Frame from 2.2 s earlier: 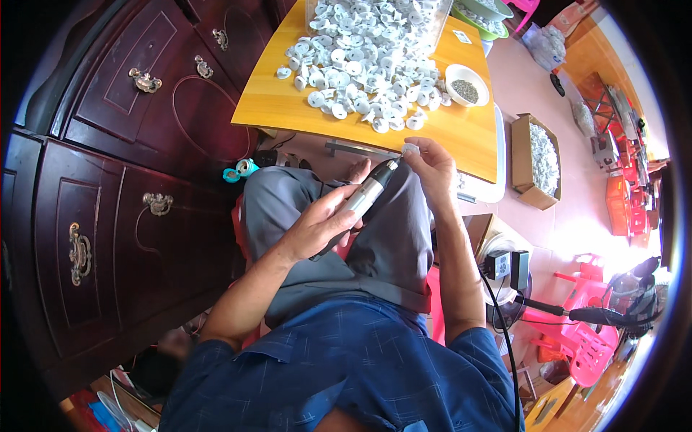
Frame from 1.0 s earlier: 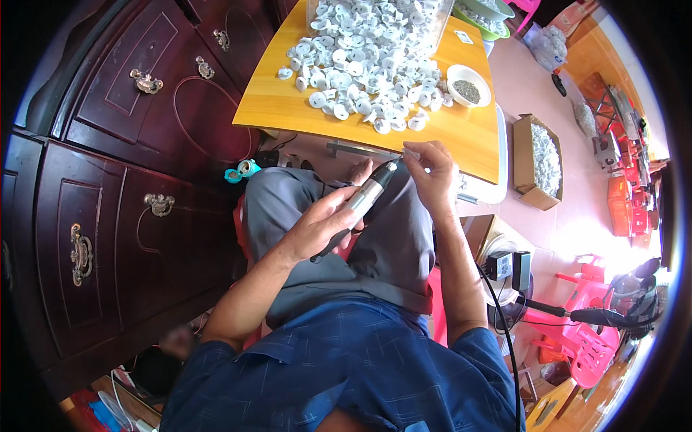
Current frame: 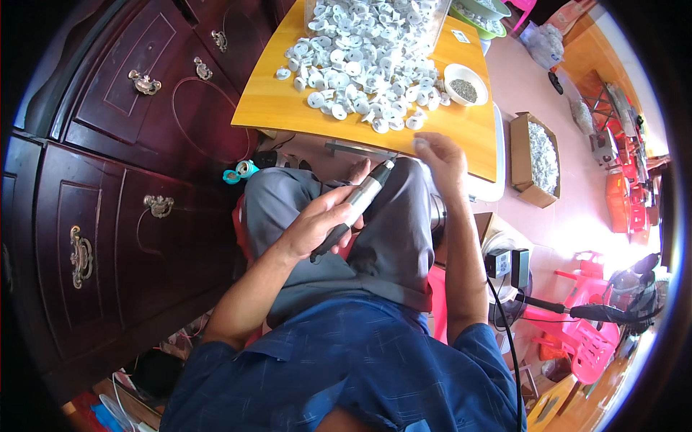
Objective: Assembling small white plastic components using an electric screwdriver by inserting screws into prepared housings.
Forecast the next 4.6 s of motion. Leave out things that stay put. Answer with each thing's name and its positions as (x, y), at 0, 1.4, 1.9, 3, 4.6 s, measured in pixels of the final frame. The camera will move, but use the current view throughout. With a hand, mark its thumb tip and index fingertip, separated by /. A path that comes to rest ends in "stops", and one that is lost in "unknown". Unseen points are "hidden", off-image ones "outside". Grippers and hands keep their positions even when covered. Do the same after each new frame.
round white plastic housing: (421, 145) (474, 143) stops
round white plastic housing: (414, 122) (414, 122) (414, 122) (413, 122) (400, 151)
right hand: (418, 145)/(418, 137) (461, 77)/(459, 77) (408, 138)/(407, 139) (411, 129)/(420, 119) (396, 154)/(397, 141)

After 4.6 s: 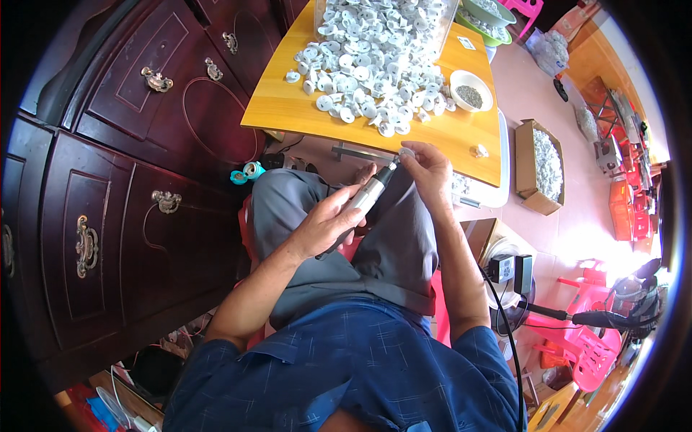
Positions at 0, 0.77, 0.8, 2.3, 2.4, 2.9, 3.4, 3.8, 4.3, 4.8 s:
round white plastic housing: (407, 154) (405, 156) (405, 156) hidden hidden hidden hidden (496, 146) stops
right hand: (402, 158)/(404, 146) (400, 160)/(403, 148) (400, 161)/(403, 148) (463, 94)/(464, 92) (462, 95)/(463, 93) (462, 93)/(464, 93) (469, 86)/(469, 84) (451, 101)/(448, 100) (409, 145)/(409, 143) (411, 146)/(412, 145)

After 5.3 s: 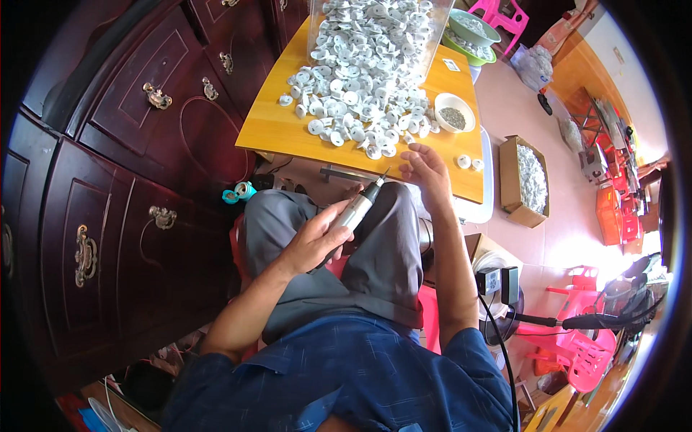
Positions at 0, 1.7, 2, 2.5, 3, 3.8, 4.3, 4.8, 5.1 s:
round white plastic housing: (409, 138) (405, 168) (397, 171) (395, 172) (394, 172) (394, 173) (391, 174) (392, 174) (443, 163)
right hand: (410, 153)/(407, 147) (401, 168)/(397, 157) (393, 171)/(390, 160) (391, 172)/(387, 161) (390, 171)/(387, 162) (388, 175)/(385, 165) (386, 177)/(383, 168) (389, 172)/(385, 163) (437, 163)/(436, 152)

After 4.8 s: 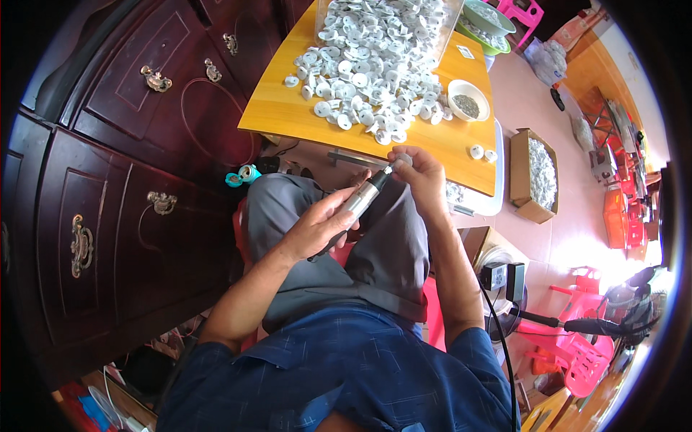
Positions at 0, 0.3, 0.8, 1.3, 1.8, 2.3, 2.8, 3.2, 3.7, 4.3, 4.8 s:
silver electric screwdriver: (360, 199) (356, 201) (356, 199) (355, 197) (355, 196) (355, 195) (358, 196) (358, 199) (364, 201) (367, 200) (354, 186)
round white plastic housing: (402, 161) (456, 152) (487, 155) stops
tiny metal screw: hidden hidden hidden hidden hidden hidden (394, 154) (396, 159) (402, 160) (409, 159) (384, 132)
left hand: (354, 213)/(362, 191) (353, 216)/(360, 194) (352, 212)/(359, 193) (352, 213)/(359, 190) (351, 214)/(357, 191) (351, 212)/(358, 187) (354, 213)/(360, 187) (355, 217)/(360, 190) (361, 219)/(366, 189) (359, 213)/(367, 184) (348, 203)/(358, 176)
right hand: (399, 159)/(395, 149) (449, 152)/(449, 140) (478, 153)/(485, 142) (458, 103)/(462, 102) (459, 101)/(462, 101) (429, 112)/(427, 110) (402, 147)/(401, 144) (406, 150)/(404, 146) (411, 153)/(411, 147) (417, 151)/(415, 142) (396, 127)/(407, 123)

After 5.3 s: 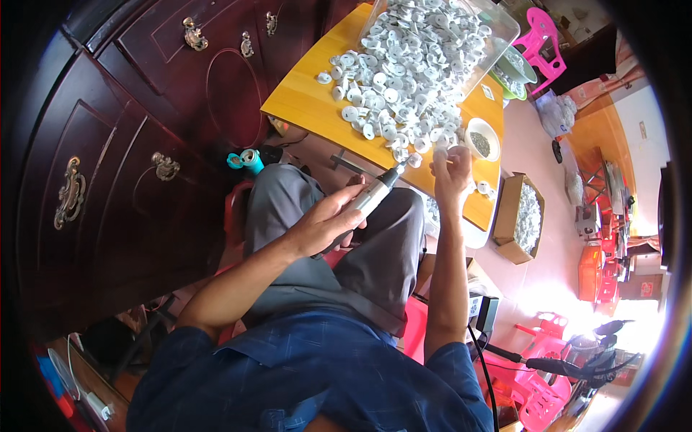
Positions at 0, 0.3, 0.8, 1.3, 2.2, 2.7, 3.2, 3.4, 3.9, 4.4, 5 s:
silver electric screwdriver: (370, 199) (374, 209) (373, 215) (373, 215) (373, 216) (372, 215) (371, 210) stops
round white plastic housing: (441, 156) (430, 185) (424, 185) (420, 185) (418, 186) (414, 187) (479, 199) stops
left hand: (363, 210)/(371, 190) (368, 222)/(374, 198) (369, 228)/(376, 208) (367, 229)/(375, 212) (367, 227)/(375, 212) (365, 224)/(374, 214) (365, 223)/(371, 205) (366, 224)/(372, 205) (364, 224)/(371, 204) (361, 224)/(368, 202) (366, 222)/(372, 204)
right hand: (440, 150)/(442, 149) (431, 181)/(432, 178) (421, 185)/(421, 173) (415, 186)/(417, 173) (412, 189)/(414, 176) (408, 189)/(410, 177) (471, 192)/(475, 190) (477, 199)/(484, 192) (489, 151)/(491, 150) (471, 144)/(475, 144) (478, 137)/(480, 135)

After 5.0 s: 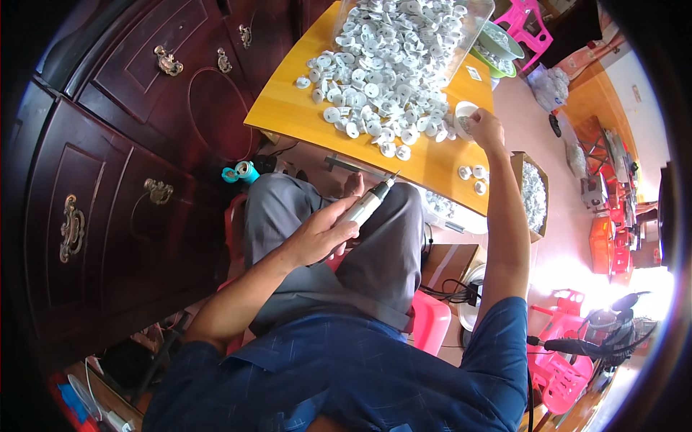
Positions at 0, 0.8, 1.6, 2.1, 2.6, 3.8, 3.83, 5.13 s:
round white plastic housing: (403, 152) (403, 152) (403, 152) (403, 152) (403, 152) (421, 168) (423, 169) (406, 175)
left hand: (359, 222)/(365, 203) (362, 229)/(367, 202) (362, 238)/(363, 200) (356, 238)/(362, 207) (364, 230)/(371, 199) stops
right hand: (470, 121)/(471, 118) (417, 163)/(416, 159) (407, 175)/(406, 171) (411, 176)/(412, 169) (417, 172)/(415, 165) (418, 171)/(419, 157) (418, 172)/(420, 157) (401, 179)/(403, 166)

